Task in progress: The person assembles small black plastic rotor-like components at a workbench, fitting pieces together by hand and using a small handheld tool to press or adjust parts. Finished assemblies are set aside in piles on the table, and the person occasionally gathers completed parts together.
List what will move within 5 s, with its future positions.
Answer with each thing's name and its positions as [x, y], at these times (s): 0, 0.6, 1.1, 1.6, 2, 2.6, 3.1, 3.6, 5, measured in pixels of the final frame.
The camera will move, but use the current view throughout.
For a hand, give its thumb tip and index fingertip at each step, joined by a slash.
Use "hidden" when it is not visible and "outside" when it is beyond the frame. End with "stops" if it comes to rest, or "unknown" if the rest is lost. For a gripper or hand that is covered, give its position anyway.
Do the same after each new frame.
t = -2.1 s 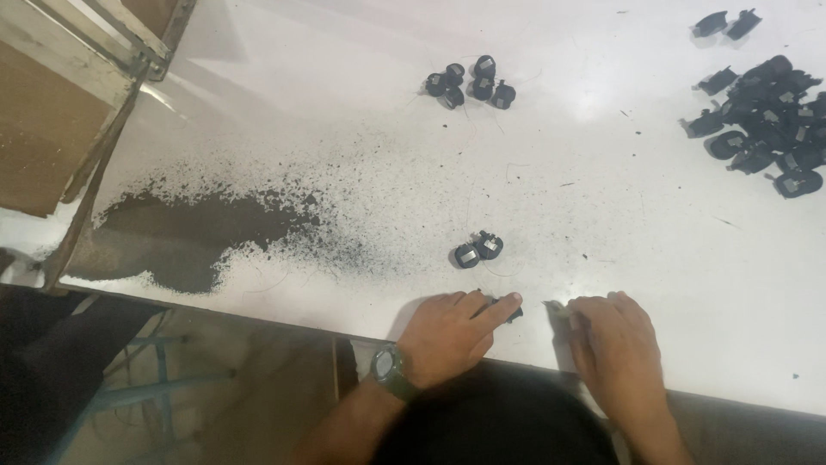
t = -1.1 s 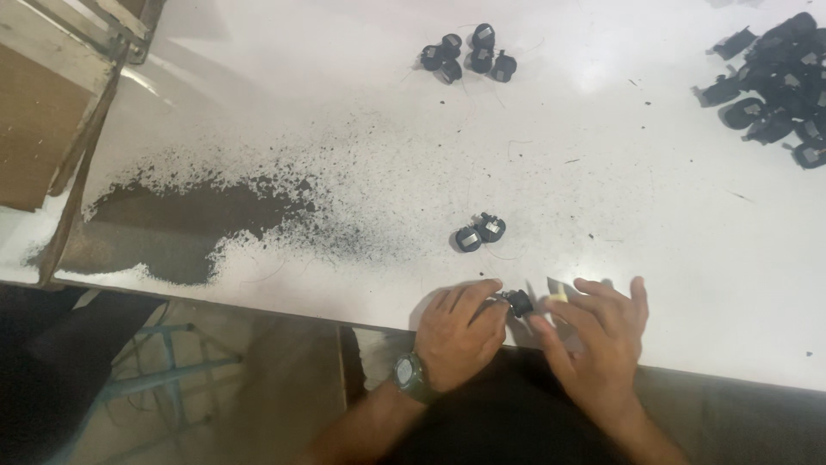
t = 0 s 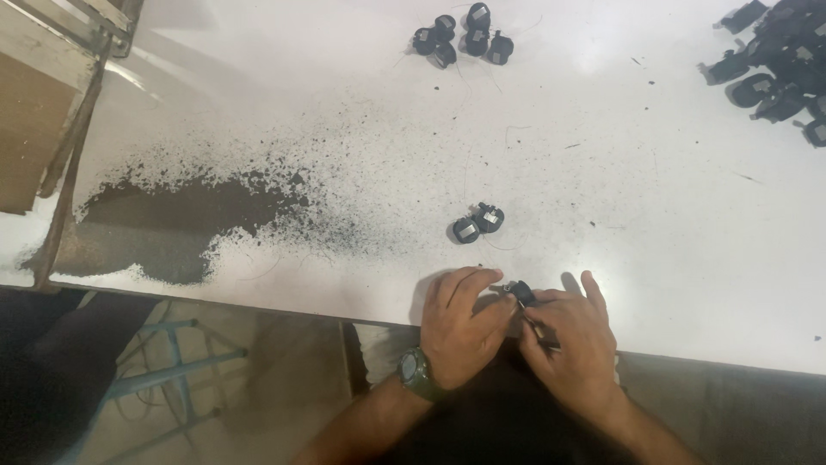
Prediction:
small snips with pale yellow handles: [534, 325] [535, 333] [527, 305] [537, 279] [540, 285] [537, 285] [545, 317] [547, 342] [513, 271]
small black coil bobbin: [520, 293] [518, 292] [518, 289] [514, 299] [518, 302] [518, 305] [526, 303] [530, 302] [779, 133]
small black coil bobbin: [465, 230] [465, 230] [465, 230] [465, 230] [465, 230] [465, 230] [465, 230] [465, 230] [503, 306]
left hand: [510, 310]/[510, 299] [501, 306]/[501, 298] [490, 301]/[492, 284] [499, 308]/[512, 279] [497, 308]/[500, 297] [504, 305]/[502, 298] [508, 311]/[498, 306] [509, 313]/[499, 310] [487, 319]/[502, 294]
right hand: [526, 323]/[532, 310] [526, 329]/[531, 317] [532, 325]/[527, 309] [525, 319]/[534, 287] [522, 322]/[535, 292] [523, 327]/[532, 295] [538, 326]/[546, 311] [532, 330]/[536, 318] [511, 318]/[513, 279]

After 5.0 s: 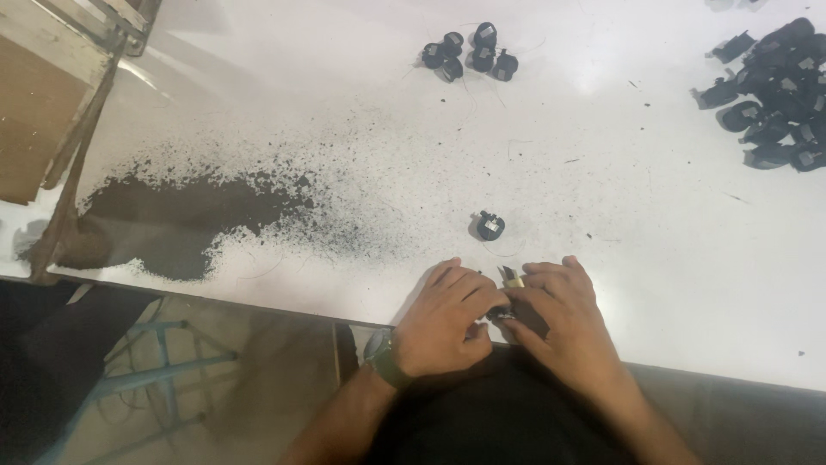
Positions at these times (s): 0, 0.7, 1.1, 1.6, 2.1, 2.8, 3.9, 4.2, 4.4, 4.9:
small snips with pale yellow handles: [511, 280] [534, 281] [536, 337] [536, 337] [536, 339] [536, 338] [533, 346] [535, 340] [535, 338] [549, 291]
small black coil bobbin: [501, 313] [512, 307] [515, 308] [515, 303] stops
left hand: [485, 325]/[500, 301] [494, 340]/[486, 320] [507, 330]/[497, 320] [507, 326]/[499, 314] [500, 320]/[499, 314] [501, 318]/[499, 311] [502, 315]/[502, 304] [502, 317]/[505, 306] [502, 316]/[504, 310] [500, 315]/[493, 306]
right hand: [507, 326]/[510, 288] [515, 332]/[534, 298] [530, 339]/[540, 323] [526, 334]/[532, 321] [525, 334]/[529, 319] [526, 333]/[531, 320] [523, 338]/[529, 331] [527, 335]/[531, 324] [526, 334]/[527, 322] [535, 325]/[538, 299]

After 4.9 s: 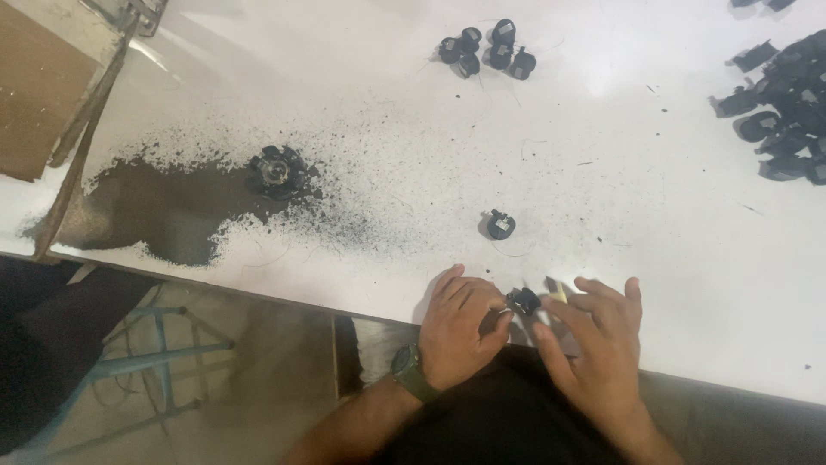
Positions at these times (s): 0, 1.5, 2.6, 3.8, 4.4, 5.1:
small snips with pale yellow handles: [556, 293] [539, 297] [543, 344] [603, 247] [585, 254] [556, 267]
small black coil bobbin: [499, 226] [499, 226] [499, 226] [499, 226] [505, 239] [539, 284]
left hand: [506, 315]/[499, 306] [501, 315]/[498, 312] [509, 320]/[500, 315] [405, 231]/[392, 204] [498, 247]/[513, 234] [520, 297]/[528, 286]
right hand: [540, 327]/[545, 302] [522, 335]/[535, 308] [533, 338]/[535, 322] [613, 272]/[606, 258] [592, 280]/[576, 263] [533, 298]/[550, 273]

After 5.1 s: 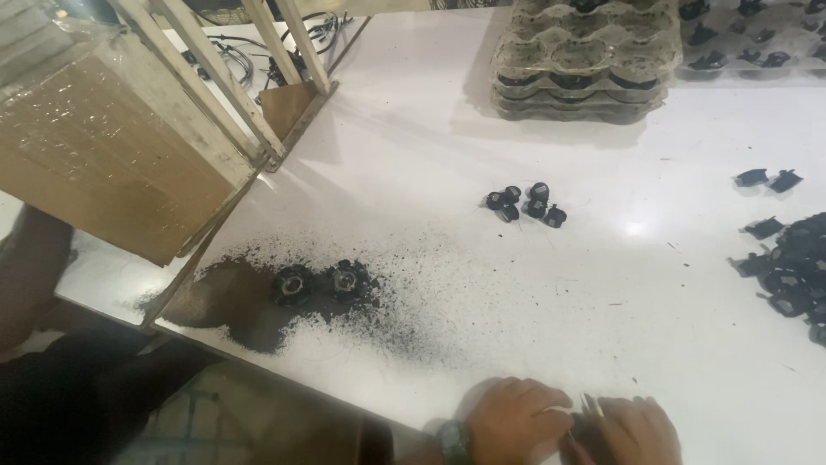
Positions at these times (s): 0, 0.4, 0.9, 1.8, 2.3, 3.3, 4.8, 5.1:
small snips with pale yellow handles: [595, 407] [598, 421] outside outside outside [593, 425] [592, 439] [589, 438]
small black coil bobbin: [577, 424] [571, 439] [571, 438] [571, 441] [570, 443] [573, 441] [571, 454] [574, 455]
left hand: [556, 434]/[564, 423] [551, 453]/[555, 436] [558, 450]/[555, 438] [559, 455]/[558, 445] [551, 451]/[551, 440] [559, 453]/[566, 431] [546, 460]/[550, 449] [561, 457]/[561, 447]
right hand: [572, 439]/[589, 413] outside/[590, 433] outside outside/[583, 463] outside [580, 462]/[586, 432] outside/[587, 452] outside/[584, 448]

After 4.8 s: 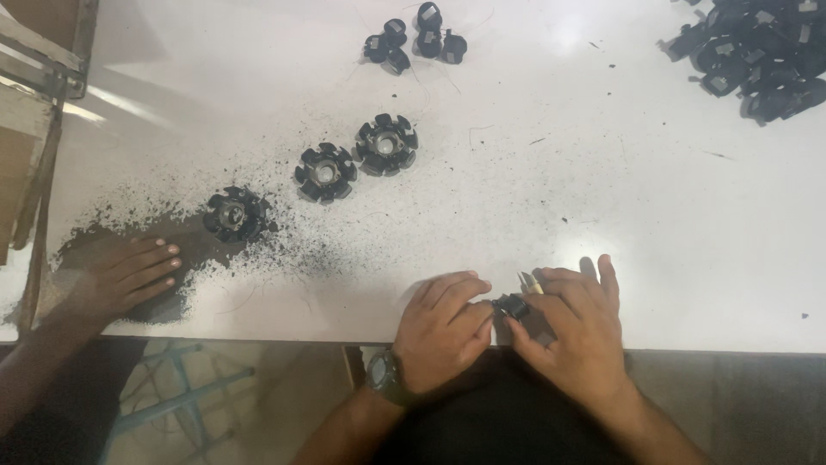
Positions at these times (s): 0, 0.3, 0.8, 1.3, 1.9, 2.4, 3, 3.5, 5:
small snips with pale yellow handles: [530, 284] [527, 284] [531, 278] [547, 334] [651, 237] [509, 313] [536, 300] [548, 310] [527, 323]
small black coil bobbin: [511, 307] [514, 307] [513, 304] [527, 302] [613, 215] hidden hidden hidden hidden
round black multi-pole stator: [386, 143] [386, 143] [386, 143] [386, 143] [386, 143] [386, 143] [445, 230] [497, 314] [497, 310]
left hand: [487, 321]/[489, 310] [500, 314]/[499, 306] [488, 309]/[483, 307] [503, 312]/[496, 312] [447, 281]/[442, 276] [406, 204]/[365, 143] [469, 268]/[446, 176] [514, 349]/[510, 279] [496, 307]/[489, 301]
right hand: [515, 323]/[528, 298] [515, 327]/[523, 297] [526, 322]/[531, 296] [537, 326]/[541, 312] [638, 253]/[657, 242] [506, 321]/[505, 304] [538, 307]/[546, 293] [537, 311]/[550, 301] [518, 318]/[522, 308]

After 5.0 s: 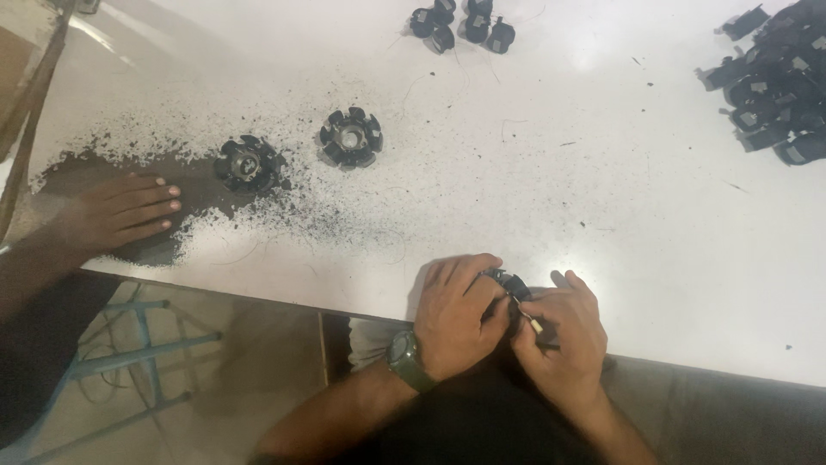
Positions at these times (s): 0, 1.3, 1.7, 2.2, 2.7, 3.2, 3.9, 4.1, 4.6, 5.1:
small snips with pale yellow handles: [530, 320] [551, 298] [540, 296] [533, 306] [532, 308] [520, 315] [523, 311] [522, 312] [513, 304] [538, 298]
left hand: [502, 301]/[497, 293] [451, 258]/[440, 228] [495, 290]/[498, 270] [477, 290]/[475, 273] [474, 305]/[479, 294] [483, 292]/[484, 278] [488, 307]/[480, 296] [483, 307]/[479, 297] [481, 304]/[479, 297] [469, 287]/[470, 285]
right hand: [521, 314]/[529, 305] [542, 296]/[548, 289] [531, 296]/[540, 285] [525, 305]/[536, 298] [524, 307]/[533, 298] [512, 315]/[519, 303] [515, 309]/[522, 298] [515, 311]/[521, 302] [511, 312]/[513, 303] [535, 298]/[540, 288]

